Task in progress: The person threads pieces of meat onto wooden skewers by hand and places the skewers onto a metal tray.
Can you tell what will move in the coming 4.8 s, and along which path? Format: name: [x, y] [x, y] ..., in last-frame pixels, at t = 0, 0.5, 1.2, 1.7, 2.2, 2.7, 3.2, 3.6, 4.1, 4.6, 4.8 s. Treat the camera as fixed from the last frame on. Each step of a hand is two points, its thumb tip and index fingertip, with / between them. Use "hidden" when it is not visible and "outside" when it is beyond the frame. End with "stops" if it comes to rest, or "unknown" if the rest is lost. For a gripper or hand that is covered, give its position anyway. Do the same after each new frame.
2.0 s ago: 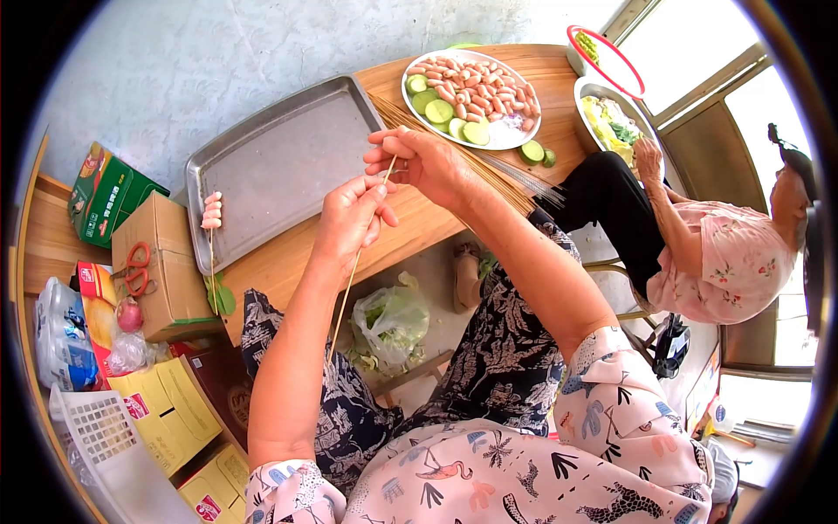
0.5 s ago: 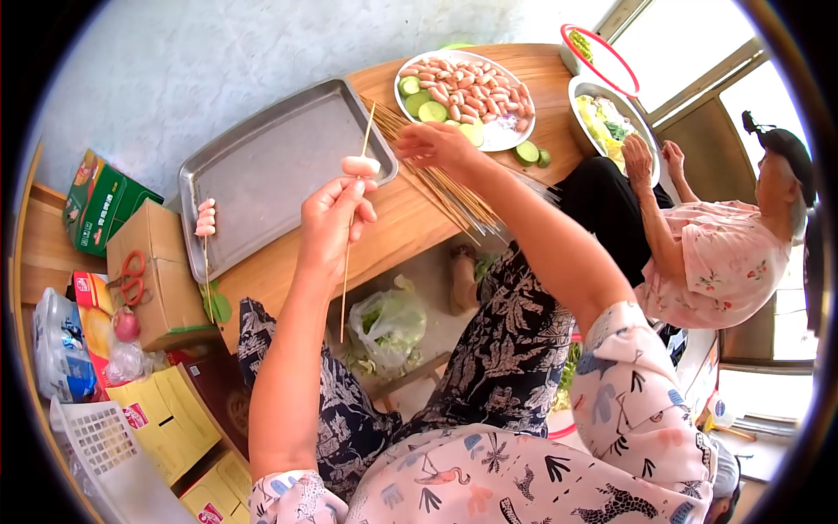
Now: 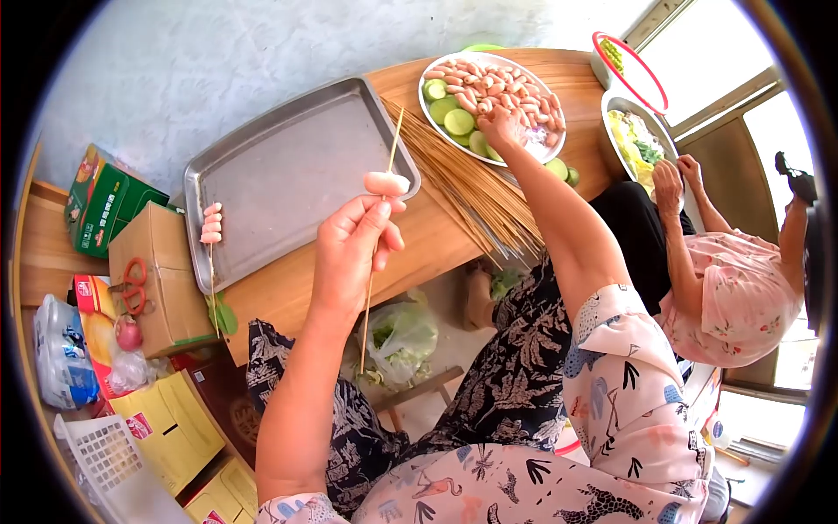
wooden skewer: [375, 242] [378, 257] [351, 275] [364, 273] [362, 279] [363, 280] stops
small pink sausage: [385, 183] [393, 190] [355, 186] [387, 207] [389, 213] stops
left hand: [385, 204]/[401, 210] [394, 211]/[408, 214] [355, 205]/[371, 210] [383, 225]/[397, 233] [386, 231]/[399, 238] stops
right hand: [479, 118]/[489, 113] [489, 113]/[494, 109] [448, 130]/[439, 121] [445, 137]/[427, 132] [442, 134]/[422, 128] [444, 134]/[420, 127] [448, 130]/[418, 121] [444, 130]/[414, 121] [444, 132]/[408, 126] [430, 143]/[397, 135] [440, 135]/[407, 131]

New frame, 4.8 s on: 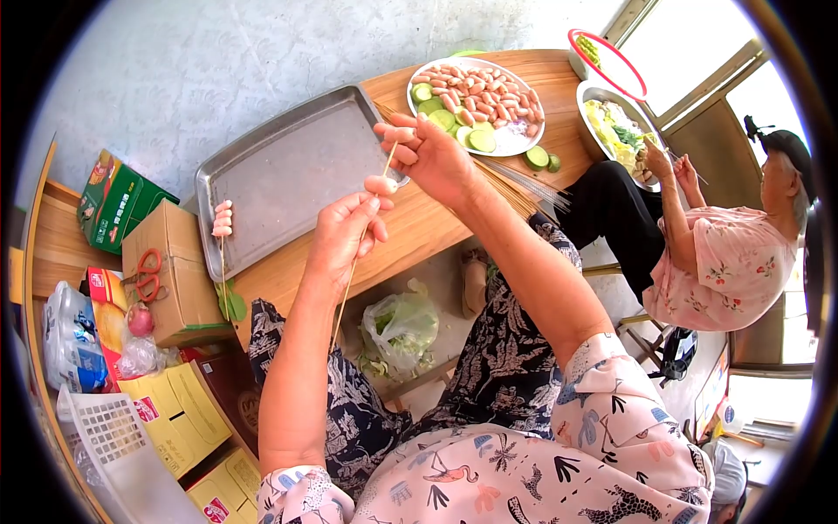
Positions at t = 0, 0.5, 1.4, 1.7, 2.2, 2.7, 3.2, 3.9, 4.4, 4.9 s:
small pink sausage: [398, 135] [396, 139] [387, 165] [395, 172] [399, 175] [397, 175] stops
small pink sausage: [403, 155] [401, 162] [419, 146] [426, 135] [421, 136] [416, 142] [410, 149] [409, 152] [403, 159] [398, 162]
right hand: [419, 119]/[393, 119] [413, 127]/[387, 130] [442, 121]/[412, 127] [442, 117]/[415, 118] [435, 117]/[405, 119] [428, 122]/[399, 131] [421, 128]/[394, 138] [412, 137]/[396, 144] [402, 149]/[382, 158] [396, 155]/[385, 163]

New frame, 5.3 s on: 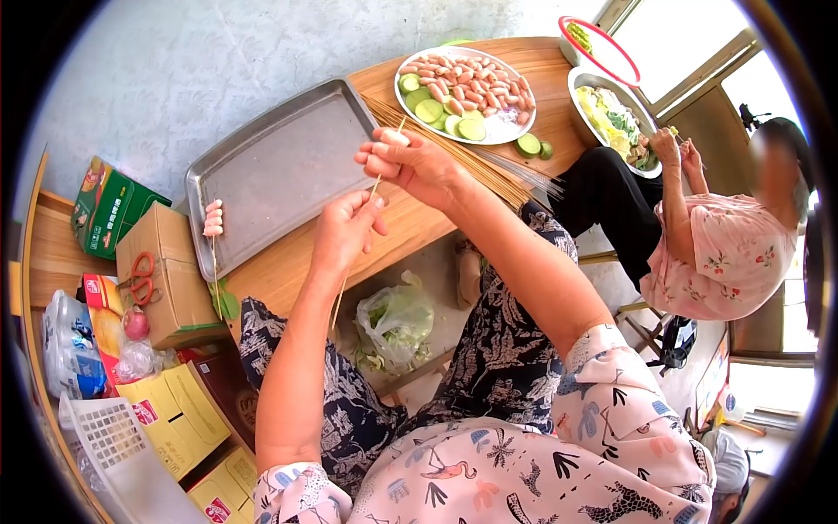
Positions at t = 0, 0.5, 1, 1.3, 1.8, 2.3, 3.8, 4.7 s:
wooden skewer: [360, 225] [364, 220] [364, 219] [369, 220] [352, 197] [364, 182] [358, 200] [362, 208]
small pink sausage: [382, 166] [387, 160] [385, 163] [391, 165] [363, 144] [376, 141] [372, 149] [381, 158]
small pink sausage: [388, 152] [394, 147] [392, 149] [396, 151] [368, 129] [380, 127] [377, 134] [386, 144]
small pink sausage: [394, 138] [401, 134] [400, 133] [403, 135] [372, 116] [386, 114] [384, 119] [393, 131]
left hand: [379, 199]/[386, 205] [375, 204]/[386, 211] [376, 203]/[386, 209] [380, 203]/[390, 210] [361, 184]/[373, 180] [370, 178]/[380, 173] [367, 188]/[379, 181] [370, 197]/[381, 190]
right hand: [382, 143]/[375, 136] [388, 139]/[383, 133] [386, 139]/[380, 137] [400, 123]/[385, 132] [440, 120]/[439, 122] [451, 106]/[455, 99] [423, 105]/[411, 107] [419, 106]/[402, 107]

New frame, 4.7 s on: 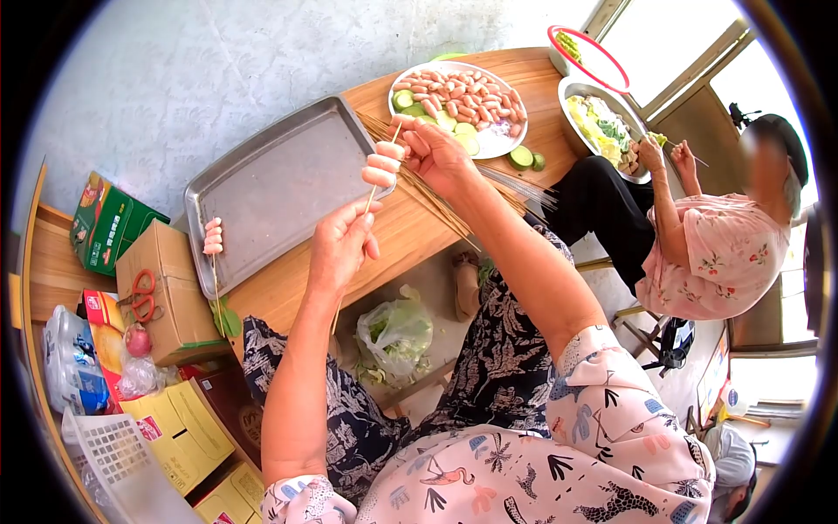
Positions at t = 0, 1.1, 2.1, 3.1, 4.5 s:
small pink sausage: [390, 151] [387, 154] [384, 156] [384, 158] [374, 144]
small pink sausage: [405, 123] [401, 120] [393, 128] [390, 138] [380, 131]
right hand: [414, 124]/[398, 126] [412, 116]/[400, 125] [404, 129]/[388, 132] [400, 138]/[395, 149] [368, 168]/[364, 175]

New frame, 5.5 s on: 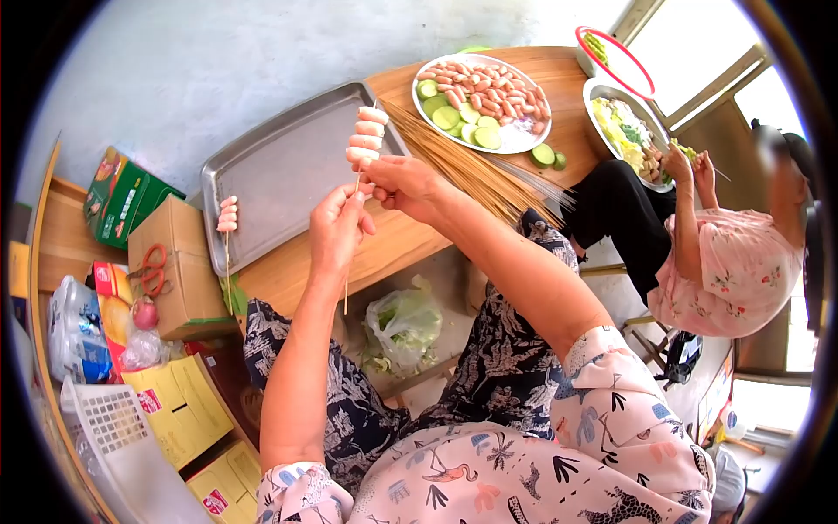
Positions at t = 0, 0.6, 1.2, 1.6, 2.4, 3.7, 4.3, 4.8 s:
wooden skewer: [354, 206] [247, 246] [239, 251] [241, 253] [237, 238] stops
wooden skewer: hidden hidden hidden hidden hidden hidden [479, 174] [385, 192]
small pink sausage: [361, 156] [246, 210] [238, 226] [240, 226] [235, 211] [242, 210] stops
small pink sausage: [365, 141] [247, 203] [238, 218] [240, 217] [236, 204] stops
small pink sausage: [369, 128] [248, 195] [239, 211] [239, 211] [236, 197] [242, 195] stops
small pink sausage: [373, 115] [249, 189] [239, 203] [240, 203] [237, 190] stops
left hand: [359, 193]/[370, 189] [253, 230]/[254, 233] [240, 260]/[231, 259] [248, 273]/[240, 277] [236, 255]/[231, 258] [328, 169]/[353, 170] [325, 172]/[345, 172] [370, 179]/[376, 170]
right hand: [368, 160]/[366, 169] [388, 161]/[378, 163] [381, 162]/[372, 167] [388, 160]/[379, 165] [393, 150]/[381, 158] [484, 161]/[488, 160] [481, 154]/[482, 154] [384, 183]/[389, 190]

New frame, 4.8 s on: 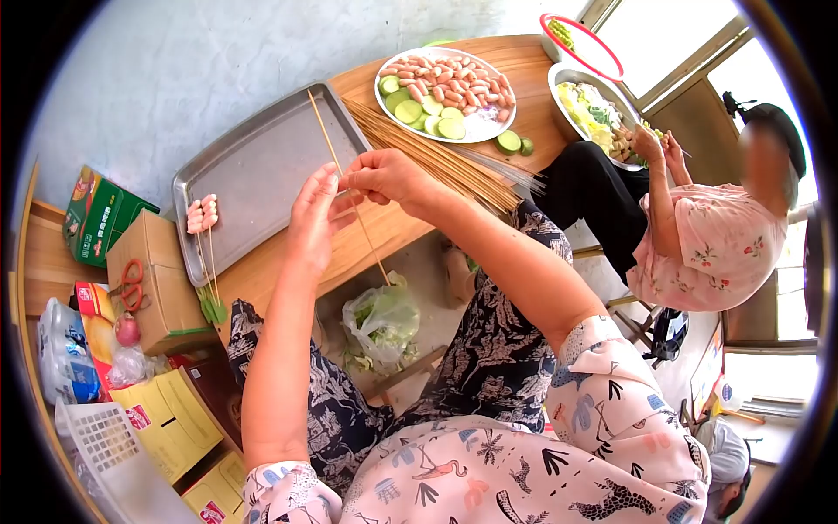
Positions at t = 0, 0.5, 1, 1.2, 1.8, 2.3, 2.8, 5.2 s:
wooden skewer: [347, 187] [332, 213] [349, 225] [346, 235] [343, 238] [343, 240] [339, 236] [339, 230]
small pink sausage: hidden hidden [398, 133] [400, 132] [398, 135] [396, 138] [393, 130] [375, 113]
left hand: [331, 176]/[338, 166] [336, 185]/[343, 175] [358, 198]/[370, 193] [358, 205]/[370, 202] [355, 210]/[366, 208] [354, 212]/[365, 210] [353, 206]/[365, 202] [345, 200]/[357, 195]
right hand: [345, 179]/[351, 186] [371, 150]/[366, 156] [401, 114]/[381, 119] [400, 110]/[382, 117] [392, 109]/[376, 120] [384, 118]/[376, 122] [396, 103]/[377, 112] [385, 104]/[366, 114]

